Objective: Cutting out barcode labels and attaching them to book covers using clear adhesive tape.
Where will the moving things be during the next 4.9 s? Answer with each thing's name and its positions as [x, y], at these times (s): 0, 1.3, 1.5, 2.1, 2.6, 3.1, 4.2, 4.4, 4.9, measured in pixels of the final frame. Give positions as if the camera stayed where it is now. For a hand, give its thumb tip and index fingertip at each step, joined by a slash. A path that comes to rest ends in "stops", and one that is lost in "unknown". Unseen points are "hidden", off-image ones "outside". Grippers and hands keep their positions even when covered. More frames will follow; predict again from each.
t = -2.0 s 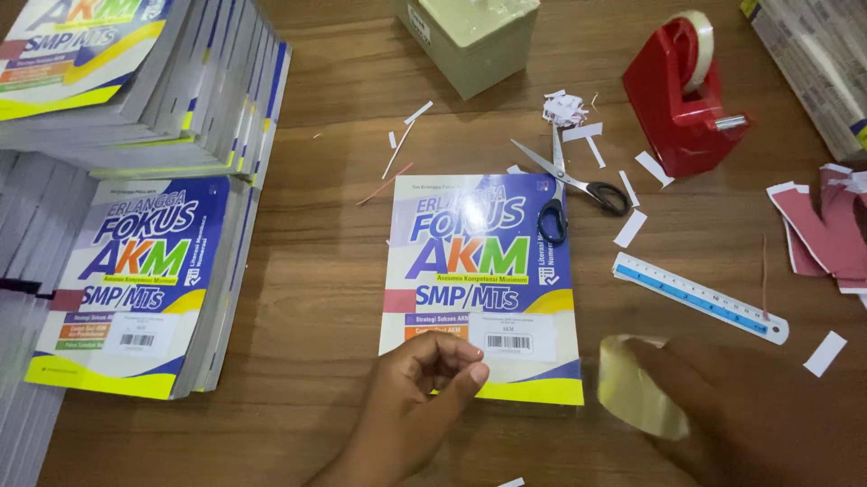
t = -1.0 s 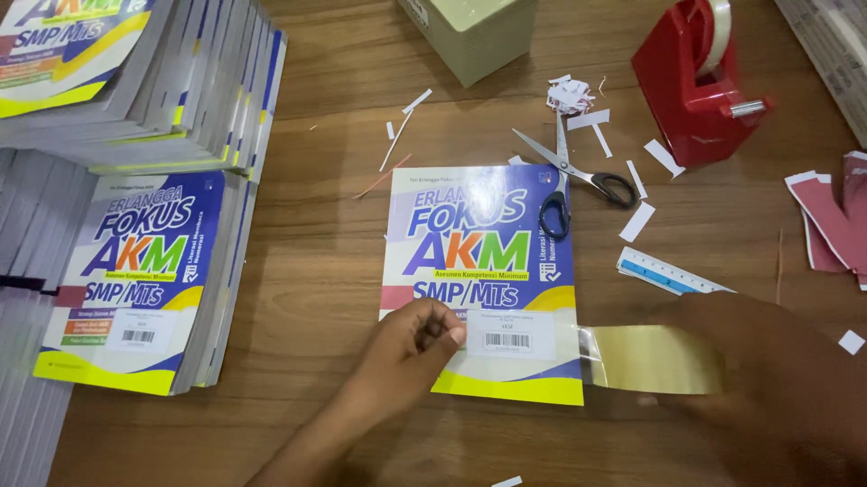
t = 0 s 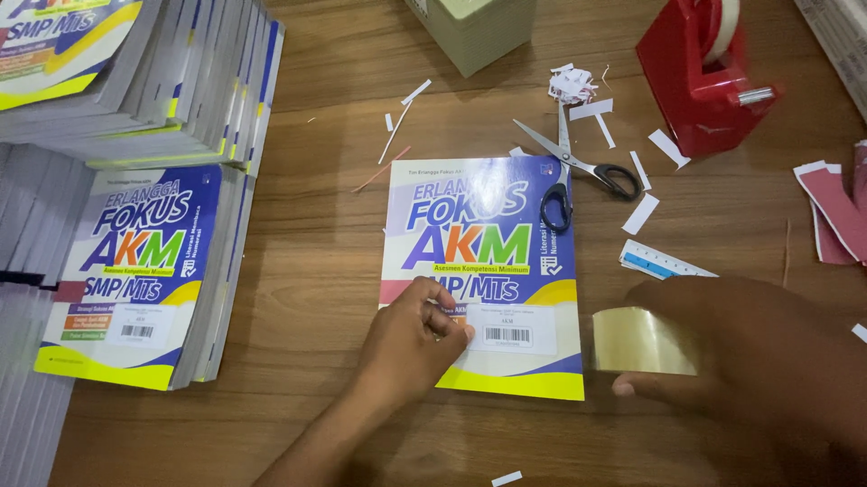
wide clear tape roll: [648, 342] [648, 345] [648, 344] [644, 338] [644, 337] [636, 334] [683, 335] [680, 333] [671, 325]
black-handled scissors: [566, 160] [566, 160] [566, 160] [566, 160] [566, 160] [566, 160] [580, 147] [667, 123] [678, 430]
left hand: [465, 334]/[453, 310] [468, 340]/[470, 318] [471, 347]/[473, 316] [554, 441]/[497, 310] [594, 458]/[507, 311] [620, 482]/[546, 317] [575, 414]/[647, 331] [567, 399]/[645, 325] [577, 369]/[644, 321]
right hand: [632, 391]/[636, 314] [627, 386]/[635, 316] [626, 388]/[630, 314] [633, 394]/[638, 300] [626, 392]/[635, 285] [622, 387]/[631, 285] [624, 186]/[627, 185] [670, 179]/[668, 173] outside/[692, 440]

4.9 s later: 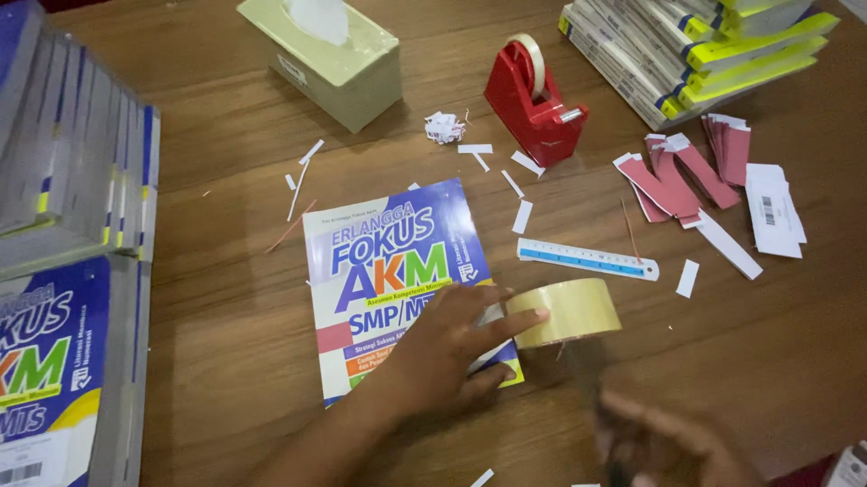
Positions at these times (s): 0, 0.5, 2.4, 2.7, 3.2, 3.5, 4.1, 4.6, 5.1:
wide clear tape roll: [562, 313] [566, 312] [562, 309] [562, 306] stops
black-handled scissors: [593, 399] [561, 459] [562, 415] [550, 411] [557, 436] [543, 419] [522, 390] [519, 376] [524, 381]
left hand: [504, 374]/[541, 314] [509, 373]/[545, 309] [490, 366]/[543, 306] [492, 372]/[543, 298] stops
right hand: [635, 475]/[609, 405] outside/[568, 483] [578, 478]/[594, 461] [561, 469]/[584, 471] [603, 459]/[601, 485] [558, 486]/outside [532, 442]/[536, 464] [532, 429]/[539, 455] [536, 438]/[555, 454]

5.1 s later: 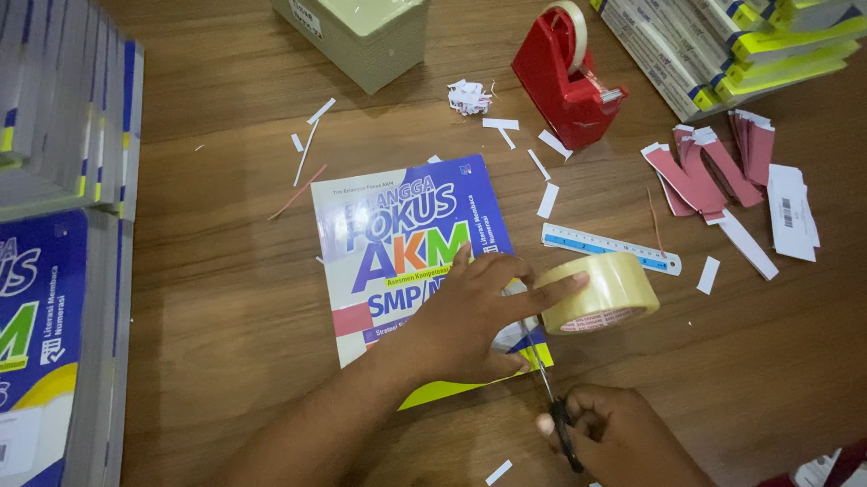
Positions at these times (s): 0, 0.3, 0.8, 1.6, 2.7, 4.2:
wide clear tape roll: [596, 292] [598, 293] [600, 293] [626, 310] [558, 189] [432, 109]
black-handled scissors: [543, 373] [545, 376] [545, 373] [785, 342] [540, 215] [553, 195]
left hand: [510, 369]/[579, 284] [512, 366]/[582, 286] [514, 370]/[581, 285] [518, 372]/[584, 293] [527, 398]/[539, 339] [485, 389]/[423, 284]
right hand: [549, 431]/[569, 448] [546, 431]/[572, 447] [545, 421]/[562, 447] [718, 391]/[714, 342] [536, 247]/[551, 186] [558, 241]/[596, 204]

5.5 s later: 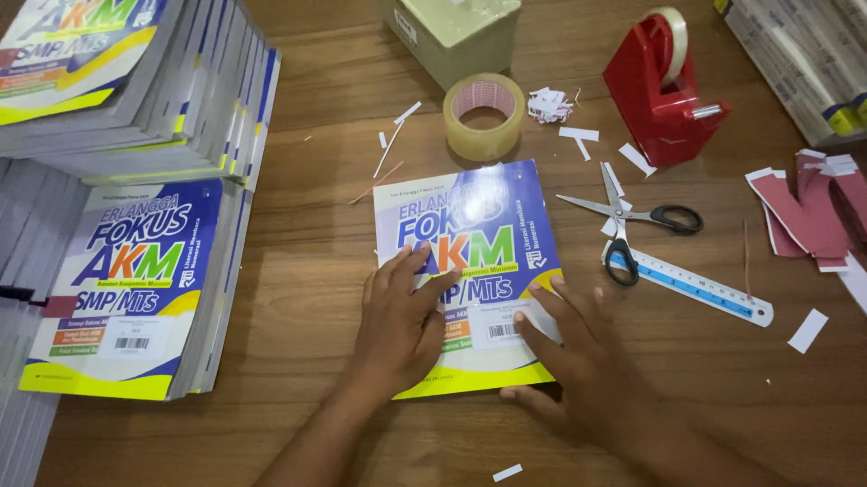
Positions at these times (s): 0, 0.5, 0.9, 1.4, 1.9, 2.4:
Erlangga Fokus AKM book: [474, 271] [474, 271] [469, 272] [469, 269] [503, 243] [492, 256]
left hand: [436, 312]/[454, 276] [473, 327]/[457, 277] [360, 270]/[340, 242] [405, 297]/[392, 261] [407, 347]/[361, 278] [393, 330]/[365, 291]
right hand: [505, 396]/[517, 320] [501, 395]/[498, 322] [519, 352]/[556, 271] [536, 318]/[553, 258] [542, 332]/[562, 285] [547, 332]/[559, 304]

